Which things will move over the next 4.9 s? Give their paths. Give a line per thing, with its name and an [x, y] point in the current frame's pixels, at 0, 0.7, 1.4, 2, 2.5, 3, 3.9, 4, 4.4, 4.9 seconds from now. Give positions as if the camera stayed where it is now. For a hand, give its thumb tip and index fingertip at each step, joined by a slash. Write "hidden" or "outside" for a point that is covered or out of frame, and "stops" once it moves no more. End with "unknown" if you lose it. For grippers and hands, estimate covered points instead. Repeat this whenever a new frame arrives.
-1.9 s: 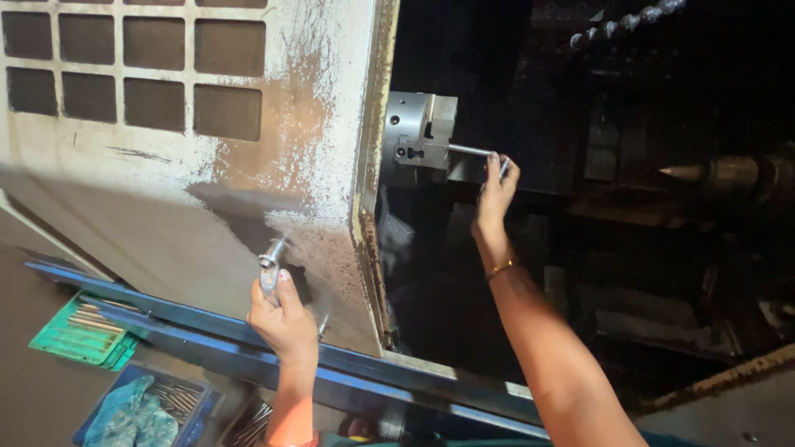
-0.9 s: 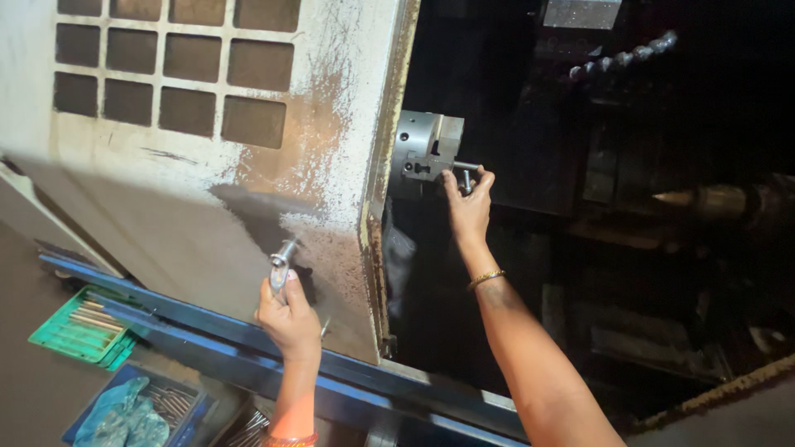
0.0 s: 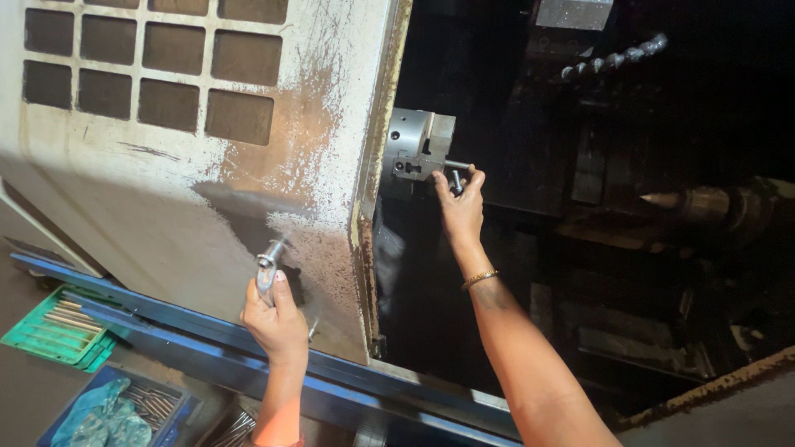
sliding lathe door with window grid: [186, 158] [186, 158] [186, 158] [339, 216] [397, 211] [413, 230] [431, 239] [515, 292] stops
steel rod: [457, 165] [463, 169] [477, 183] [477, 183] [477, 183] hidden hidden hidden hidden hidden
shiny machined steel rod: [457, 183] [459, 186] [534, 221] hidden hidden hidden outside outside outside outside
left hand: [278, 273]/[279, 284] [284, 272]/[285, 282] [300, 267]/[296, 273] [303, 280]/[306, 275] [371, 305]/[367, 302] [492, 356]/[487, 349] [560, 425]/[539, 388] outside/[523, 424] outside outside
right hand: [434, 175]/[468, 169] [438, 175]/[475, 167] [520, 234]/[528, 225] unknown

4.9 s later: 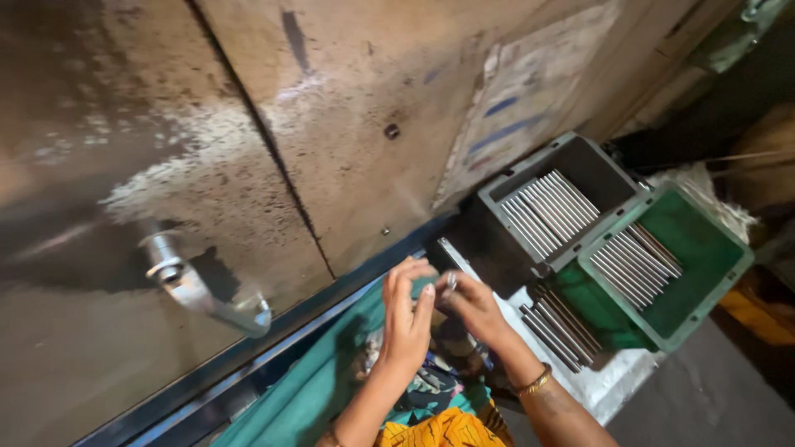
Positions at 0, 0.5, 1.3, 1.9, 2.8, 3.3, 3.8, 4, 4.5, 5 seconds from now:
shiny machined steel rod: [450, 284] [486, 262] [469, 272] [445, 293] [447, 291] [448, 296] [502, 264] [540, 244] [559, 207] hidden
small metal gauge: hidden [456, 302] [447, 286] [436, 286] [435, 284] [442, 287] [463, 286] [481, 273] hidden hidden
left hand: [429, 289]/[430, 275] [465, 302]/[466, 288] [435, 268]/[444, 269] [423, 265]/[437, 277] [421, 267]/[433, 278] [429, 265]/[442, 279] [452, 267]/[456, 273] [474, 270]/[474, 268] [498, 254]/[497, 235] [527, 268]/[538, 233]
right hand: [446, 296]/[440, 284] [481, 270]/[488, 264] [465, 289]/[466, 273] [451, 300]/[451, 297] [455, 296]/[452, 286] [458, 300]/[454, 295] [510, 269]/[505, 268] [543, 243]/[538, 238] [562, 211]/[557, 198] [532, 223]/[527, 218]

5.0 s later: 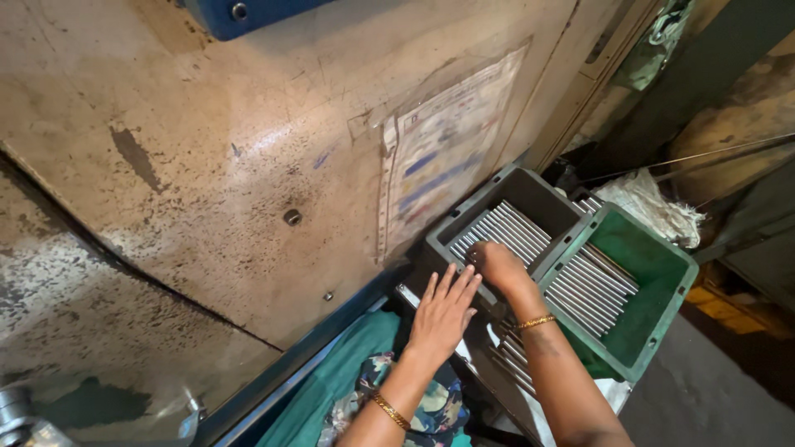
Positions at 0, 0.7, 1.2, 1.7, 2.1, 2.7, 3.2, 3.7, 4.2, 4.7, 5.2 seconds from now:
dark patterned cloth: [410, 404] [410, 404] [383, 427] [389, 387] [376, 382] [355, 398] [382, 425] [364, 432] stops
left hand: [472, 311]/[478, 275] [461, 382]/[459, 339] [380, 365]/[385, 359] [413, 394]/[399, 340] [394, 388]/[359, 342] [360, 375]/[345, 362] [396, 445]/[384, 382] [478, 436]/[492, 394] [475, 433]/[485, 394] [470, 419]/[475, 380] [432, 395]/[425, 355]
right hand: [478, 259]/[472, 253] [486, 237]/[482, 226] [450, 296]/[440, 268] [386, 343]/[365, 331] [425, 335]/[383, 341] [371, 394]/[359, 360] [436, 361]/[425, 335] [493, 356]/[488, 344] [491, 350]/[485, 342] [485, 353]/[481, 343] [481, 302]/[476, 289]

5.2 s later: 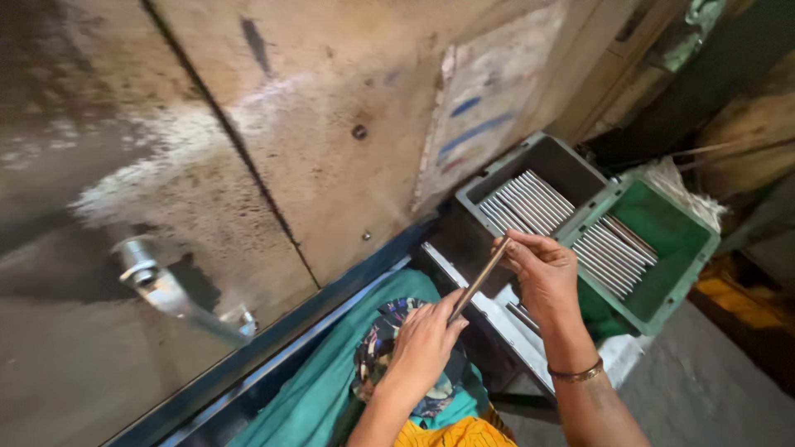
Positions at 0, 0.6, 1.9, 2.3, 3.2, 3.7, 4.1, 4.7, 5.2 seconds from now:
dark patterned cloth: [391, 354] [391, 354] [370, 321] [421, 247] [380, 351] [381, 393] [335, 432] stops
dull steel rod: [479, 281] [402, 297] [373, 364] [402, 322] [358, 328] [362, 350] [343, 343] [345, 339] [342, 328]
left hand: [465, 324]/[460, 289] [381, 370]/[370, 312] [382, 369]/[378, 373] [376, 360]/[385, 377] [355, 344]/[348, 316] [344, 352]/[349, 337] [283, 342]/[269, 325] [309, 337]/[311, 331] [320, 341]/[321, 335]
right hand: [514, 246]/[510, 235] [421, 255]/[415, 230] [379, 338]/[373, 327] [445, 227]/[440, 243] [390, 348]/[381, 339] [382, 385]/[379, 372] [388, 353]/[363, 310] [356, 357]/[354, 334] [362, 331]/[352, 320]

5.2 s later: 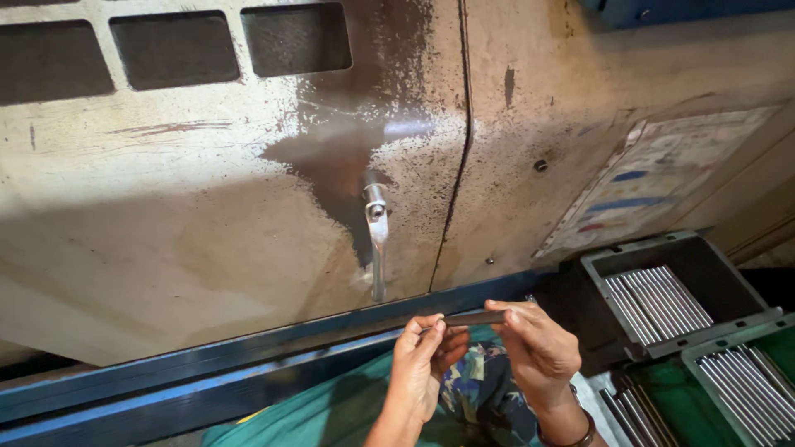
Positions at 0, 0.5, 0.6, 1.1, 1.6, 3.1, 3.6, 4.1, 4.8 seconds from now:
dull steel rod: [472, 319] [477, 306] [480, 313] [535, 258] [544, 18] [400, 255] [414, 264] [419, 306] [391, 290]
left hand: [438, 324]/[438, 320] [469, 368]/[438, 356] [494, 399]/[460, 376] [420, 266]/[423, 248] [385, 227]/[408, 197] [387, 260]/[362, 231] [396, 267]/[363, 232] [382, 268]/[364, 232] [392, 264]/[362, 232]
right hand: [497, 326]/[506, 310] [481, 299]/[488, 256] [461, 301]/[472, 253] [498, 240]/[496, 185] outside [383, 226]/[390, 215] [400, 255]/[399, 202] [383, 263]/[400, 255] [357, 242]/[366, 244]

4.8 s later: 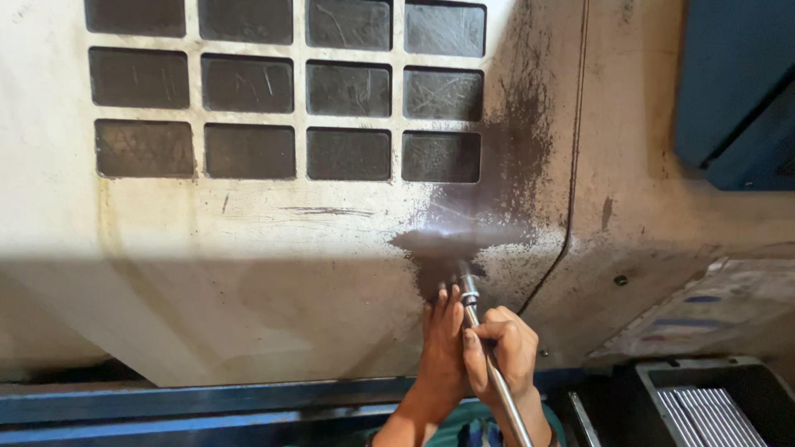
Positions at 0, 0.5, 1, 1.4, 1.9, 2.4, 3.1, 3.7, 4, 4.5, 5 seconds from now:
dull steel rod: [499, 379] [507, 375] [523, 377] [538, 377] [586, 347] [556, 307] [560, 309] [570, 317] stops
left hand: [474, 339]/[455, 306] [474, 338]/[459, 307] [474, 336]/[464, 310] [461, 338]/[468, 311] stops
right hand: [469, 326]/[480, 331] [477, 327]/[487, 330] [492, 327]/[501, 329] [508, 324]/[513, 317] [570, 330]/[582, 300] [547, 279]/[555, 261] [553, 279]/[557, 262] [566, 285]/[585, 257] [577, 284]/[583, 257] [577, 283]/[573, 272] [578, 279]/[574, 258]

